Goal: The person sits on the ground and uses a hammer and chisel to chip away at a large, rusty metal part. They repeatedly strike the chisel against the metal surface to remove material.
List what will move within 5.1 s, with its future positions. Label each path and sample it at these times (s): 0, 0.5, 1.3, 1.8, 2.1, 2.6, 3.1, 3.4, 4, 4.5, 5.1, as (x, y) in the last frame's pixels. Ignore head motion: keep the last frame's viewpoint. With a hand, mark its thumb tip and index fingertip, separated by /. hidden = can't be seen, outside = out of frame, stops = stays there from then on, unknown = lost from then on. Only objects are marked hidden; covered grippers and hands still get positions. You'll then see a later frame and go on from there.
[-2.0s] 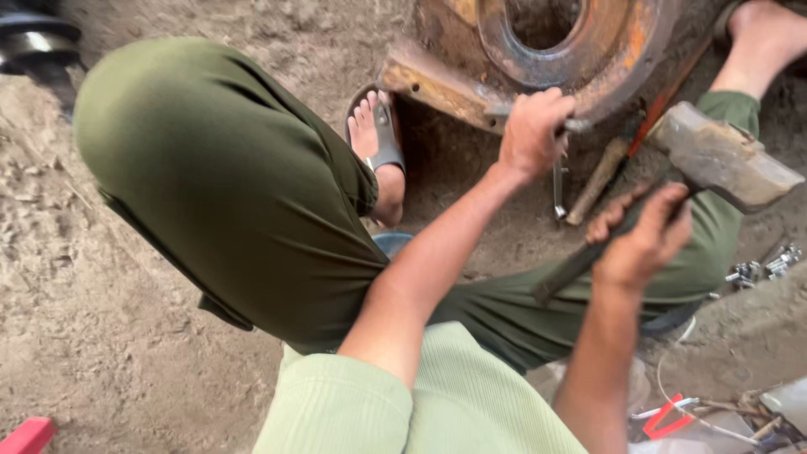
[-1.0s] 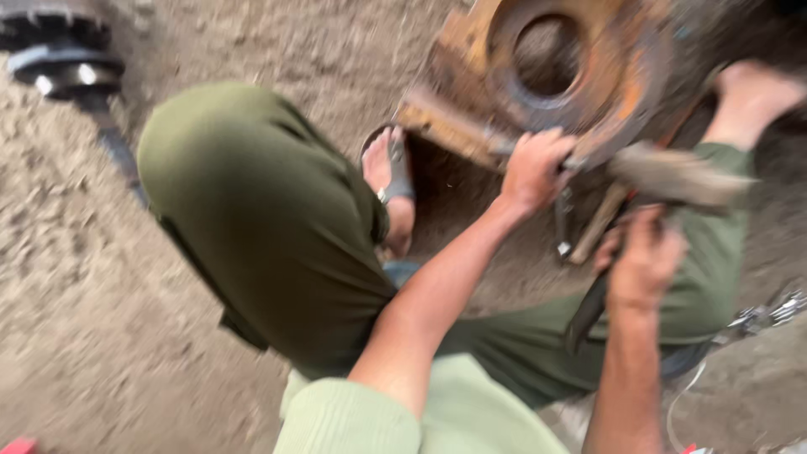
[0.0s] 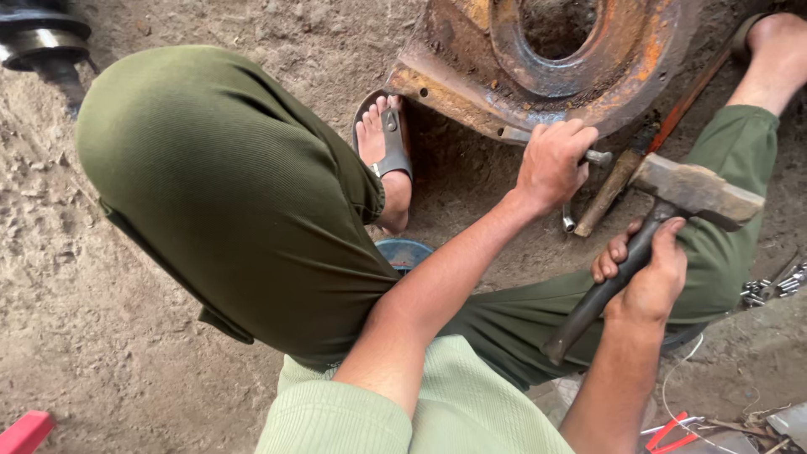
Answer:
short-handled sledgehammer: (661, 217) (692, 203) (670, 190) (635, 169) (634, 189) (641, 180) (672, 189) (674, 187) (674, 193) (613, 172) (651, 203)
steel chisel: (560, 145) (549, 145) (544, 132) (546, 132) (543, 134) (540, 133) (537, 126) (539, 124) (538, 118) (531, 113) (526, 107)
left hand: (581, 160)/(587, 146) (573, 155)/(575, 142) (570, 143)/(570, 125) (566, 145)/(576, 112) (570, 153)/(575, 121) (565, 152)/(570, 123) (561, 142)/(563, 123) (560, 140)/(564, 123) (562, 134)/(566, 108) (557, 125)/(560, 109) (554, 130)/(552, 109)
right hand: (686, 224)/(637, 230) (699, 213)/(655, 222) (678, 194)/(648, 203) (629, 181)/(618, 197) (639, 193)/(625, 205) (638, 188)/(615, 208) (668, 199)/(627, 202) (668, 194)/(637, 207) (685, 205)/(644, 208) (608, 176)/(588, 194) (656, 208)/(616, 206)

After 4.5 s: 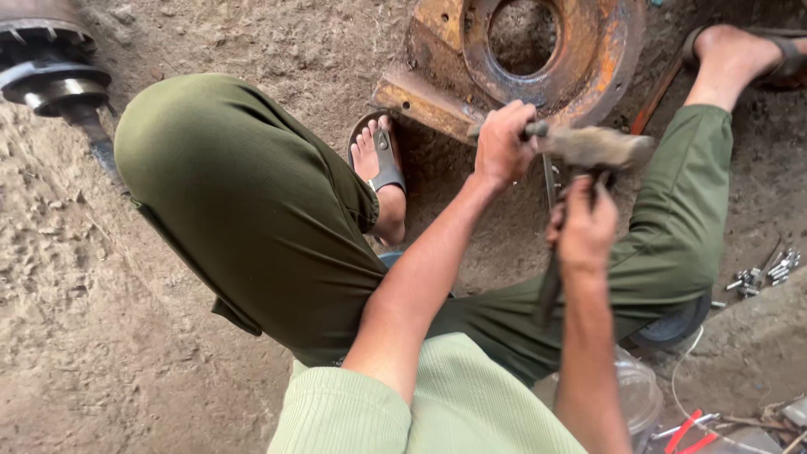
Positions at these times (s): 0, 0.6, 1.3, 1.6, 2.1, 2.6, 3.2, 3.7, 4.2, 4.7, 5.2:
short-handled sledgehammer: (586, 174) (621, 197) (638, 186) (603, 173) (648, 171) (638, 184) (622, 170) (590, 155) (642, 155) (640, 172) (639, 163)
left hand: (534, 139)/(534, 124) (531, 142)/(527, 124) (535, 154)/(532, 137) (535, 149)/(534, 125) (535, 143)/(534, 109) (537, 143)/(535, 119) (537, 144)/(533, 128) (535, 141)/(532, 117) (536, 141)/(535, 108) (534, 140)/(533, 107) (531, 139)/(530, 117)
right hand: (582, 177)/(568, 197) (625, 200)/(592, 203) (638, 202)/(604, 206) (603, 180)/(587, 193) (643, 177)/(611, 189) (628, 189)/(603, 198) (633, 171)/(601, 191) (580, 156)/(574, 176) (645, 171)/(620, 176) (637, 180)/(609, 195) (654, 172)/(612, 193)

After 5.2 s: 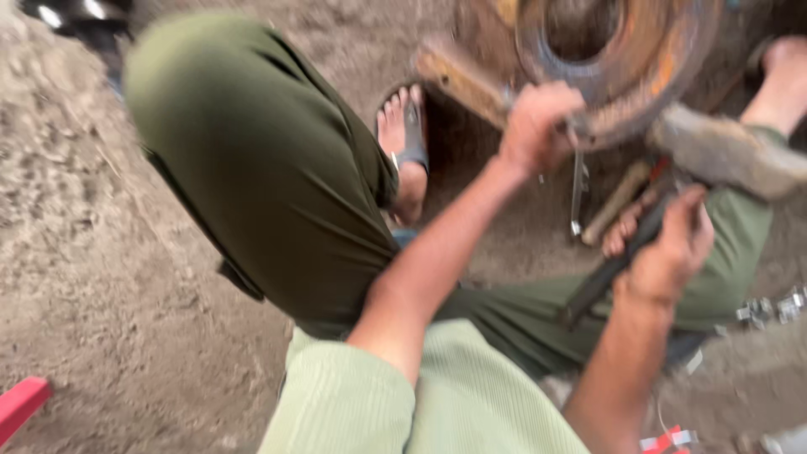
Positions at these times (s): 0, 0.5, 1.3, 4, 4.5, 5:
short-handled sledgehammer: (691, 180) (623, 208) (562, 233) hidden hidden (559, 169)
steel chisel: (546, 112) (568, 160) (563, 167) (570, 118) (561, 113) (553, 111)
left hand: (572, 135)/(576, 112) (588, 179)/(599, 164) (591, 188)/(600, 177) (603, 122)/(602, 100) (607, 110)/(597, 82) (600, 126)/(589, 100)
right hand: (707, 193)/(653, 208) (652, 197)/(614, 208) (583, 212)/(566, 221) unknown

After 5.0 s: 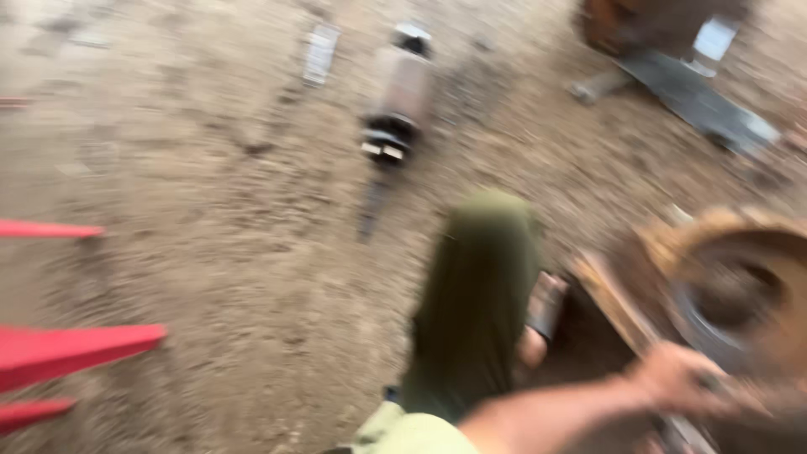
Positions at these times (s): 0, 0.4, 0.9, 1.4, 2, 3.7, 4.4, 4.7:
short-handled sledgehammer: (681, 434) outside outside outside outside hidden hidden (728, 383)
steel chisel: (687, 370) (688, 405) (692, 387) (687, 385) (672, 375) (669, 351) stops
left hand: (740, 409)/(731, 379) (712, 437)/(727, 425) (718, 417)/(721, 402) (717, 410)/(716, 393) (703, 409)/(708, 386) (699, 377)/(709, 356) (707, 386)/(709, 369) (707, 379)/(709, 368)
right hand: (691, 424)/(675, 421) outside outside outside outside unknown

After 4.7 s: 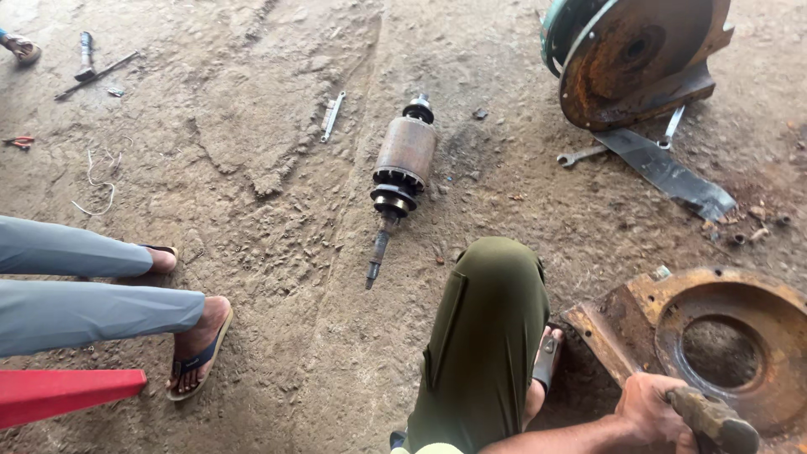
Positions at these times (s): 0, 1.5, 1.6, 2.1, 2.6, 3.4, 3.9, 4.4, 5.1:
short-handled sledgehammer: (712, 426) outside outside outside outside outside outside outside outside
steel chisel: (656, 393) (669, 414) (662, 409) (658, 406) (655, 396) (677, 413) (677, 397) (689, 427) (685, 417)
left hand: (692, 420)/(694, 409) (696, 438)/(687, 422) (698, 444)/(689, 425) (689, 438)/(688, 416) (683, 424)/(682, 399) (712, 439)/(704, 429) (708, 426)/(708, 392) outside/(727, 443) (717, 448)/(718, 430)
right hand: (691, 423)/(712, 415) outside outside outside outside outside (744, 450)/outside outside outside

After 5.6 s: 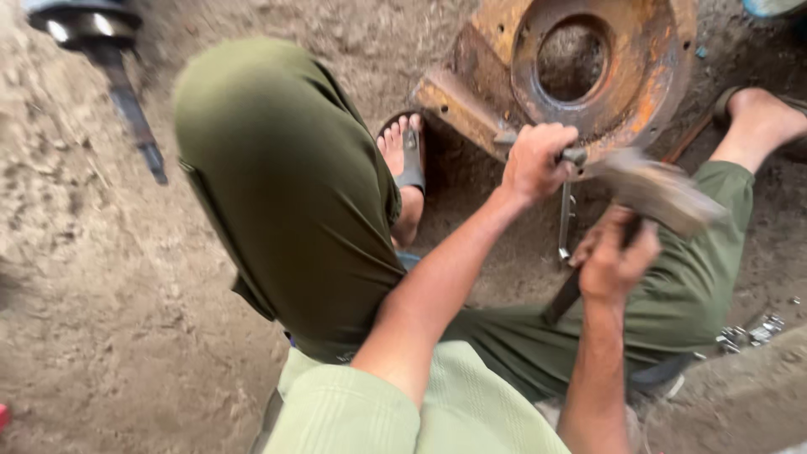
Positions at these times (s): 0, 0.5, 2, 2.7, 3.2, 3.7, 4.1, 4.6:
short-handled sledgehammer: (637, 217) (633, 200) (608, 187) (604, 183) (620, 251) (673, 225) (642, 232) (611, 200)
steel chisel: (541, 146) (539, 147) (529, 140) (521, 136) (547, 169) (542, 167) (536, 156) (533, 148)
left hand: (569, 162)/(572, 141) (567, 163)/(570, 138) (556, 153)/(558, 132) (549, 152)/(552, 123) (569, 185)/(576, 177) (566, 179)/(568, 172) (559, 168)/(562, 150) (555, 165)/(561, 135)
right hand: (634, 209)/(621, 223) (616, 197)/(607, 222) (596, 189)/(594, 199) (599, 184)/(590, 206) (639, 247)/(600, 259) (669, 223)/(639, 230) (638, 221)/(621, 232) (586, 203)/(592, 217)

